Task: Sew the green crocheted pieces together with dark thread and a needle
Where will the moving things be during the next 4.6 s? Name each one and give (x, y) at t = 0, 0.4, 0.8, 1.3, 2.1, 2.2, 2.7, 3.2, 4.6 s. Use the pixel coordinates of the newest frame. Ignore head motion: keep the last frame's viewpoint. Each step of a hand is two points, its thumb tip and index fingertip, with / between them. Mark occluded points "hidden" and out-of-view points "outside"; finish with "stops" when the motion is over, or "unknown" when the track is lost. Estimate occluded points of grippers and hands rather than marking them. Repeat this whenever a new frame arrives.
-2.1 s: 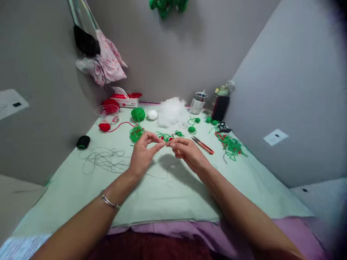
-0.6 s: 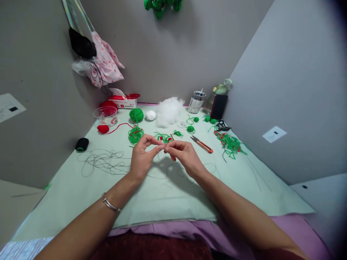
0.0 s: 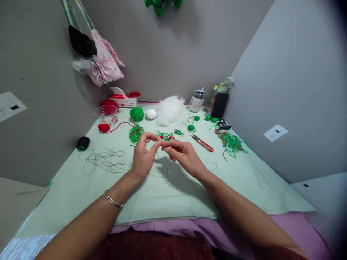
dark sewing thread: (111, 161) (112, 161) (112, 161) (111, 161) (151, 161) (151, 160) (156, 164) (157, 163) (166, 138)
left hand: (162, 141)/(157, 139) (168, 144)/(162, 142) (170, 147)/(164, 145) (169, 146)/(166, 145) (160, 139)/(159, 148) (161, 140)/(160, 149) (165, 143)/(165, 152) (165, 144)/(165, 154) (111, 157)/(113, 157)
right hand: (164, 148)/(160, 147) (165, 144)/(167, 145) (167, 145)/(168, 145) (167, 147)/(163, 145) (244, 112)/(249, 115) (247, 111)/(250, 115) (173, 149)/(173, 154) (189, 132)/(189, 135) (273, 84)/(279, 82)

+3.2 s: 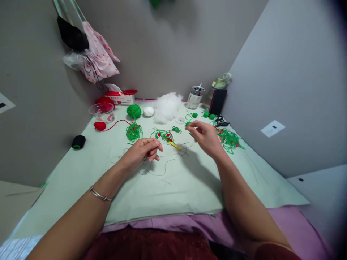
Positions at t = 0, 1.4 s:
dark sewing thread: (155, 160) (163, 135)
left hand: (162, 142)/(162, 151) (106, 155)/(109, 155)
right hand: (187, 129)/(186, 132) (271, 79)/(277, 76)

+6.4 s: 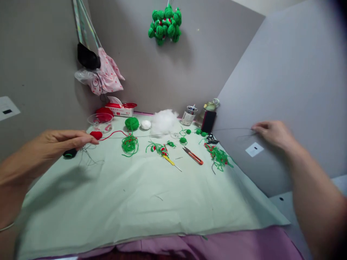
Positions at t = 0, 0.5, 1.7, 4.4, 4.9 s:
dark sewing thread: (168, 134) (173, 162) (181, 155) (131, 160) (147, 187)
left hand: (95, 137)/(100, 145) (115, 143)/(113, 148) (123, 147)/(128, 145) unknown
right hand: (253, 128)/(255, 128) (242, 109)/(243, 110) (239, 120)/(244, 118) (240, 137)/(242, 138) (252, 139)/(251, 142)

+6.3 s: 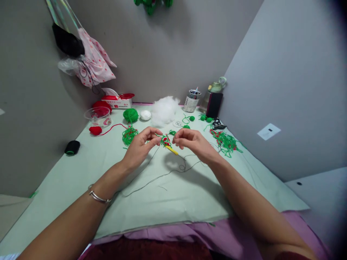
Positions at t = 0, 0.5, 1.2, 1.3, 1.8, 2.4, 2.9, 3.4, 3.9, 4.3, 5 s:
dark sewing thread: (172, 170) (168, 171) (171, 168) (170, 169) (177, 170) (179, 170) stops
left hand: (162, 138)/(163, 135) (157, 134)/(159, 133) (151, 134)/(153, 142) (149, 133)/(148, 142) (164, 148)/(172, 137) (165, 152)/(172, 133) (168, 154)/(172, 133) (168, 155)/(172, 135) (166, 153)/(170, 137) (166, 152)/(170, 138) (164, 151)/(170, 140)
right hand: (174, 143)/(174, 144) (168, 147)/(170, 149) (171, 142)/(172, 142) (172, 140)/(174, 140) (170, 141)/(172, 142) (170, 144)/(168, 147) (170, 144)/(168, 148) (170, 145)/(168, 149) (169, 146)/(169, 150) (168, 147)/(166, 150) (169, 145)/(169, 149)

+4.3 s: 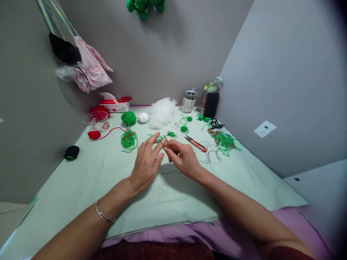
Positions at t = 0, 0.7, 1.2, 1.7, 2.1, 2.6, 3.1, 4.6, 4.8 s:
dark sewing thread: (179, 171) (178, 171) (177, 172) (171, 172) (172, 171) (179, 162) (184, 142) (163, 151) (166, 154)
sewing needle: (164, 141) (164, 141) (163, 145) (160, 147) (160, 147) (133, 131) (69, 125) (144, 142) (150, 148)
left hand: (164, 153)/(167, 139) (161, 152)/(167, 141) (159, 148)/(161, 147) (160, 147)/(158, 149) (160, 147)/(158, 151) (129, 132)/(127, 130) (71, 126)/(65, 122) (150, 144)/(146, 144) (153, 148)/(149, 151)
right hand: (165, 148)/(163, 151) (166, 146)/(166, 150) (166, 148)/(165, 151) (166, 150)/(166, 157) (167, 149)/(167, 156) (177, 137)/(176, 140) (194, 128)/(193, 125) (163, 145)/(165, 147) (167, 142)/(170, 144)

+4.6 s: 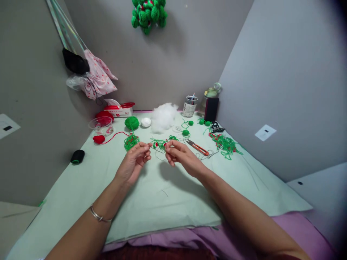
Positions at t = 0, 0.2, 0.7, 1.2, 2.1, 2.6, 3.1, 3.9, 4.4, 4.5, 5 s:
dark sewing thread: (165, 155) (168, 157) (180, 159) (176, 163) (176, 157) (165, 159) (165, 157) (166, 159) (144, 144) (139, 143) (146, 157)
sewing needle: (147, 147) (153, 152) (155, 153) (169, 158) (160, 154) (163, 157) (162, 156) (163, 157) hidden hidden hidden
left hand: (153, 148)/(149, 149) (155, 152)/(152, 155) (156, 153)/(154, 152) (172, 162)/(170, 160) (156, 154)/(158, 154) (159, 157)/(160, 156) (154, 153)/(155, 145) (161, 158)/(163, 158) unknown
right hand: (165, 149)/(168, 151) (169, 146)/(172, 148) (176, 141)/(178, 144) (170, 148)/(171, 151) (175, 146)/(176, 149) (164, 157)/(165, 160) (165, 157)/(166, 161) (165, 159)/(164, 163) (188, 137)/(188, 141) (194, 132)/(195, 135) (189, 131)/(191, 133)

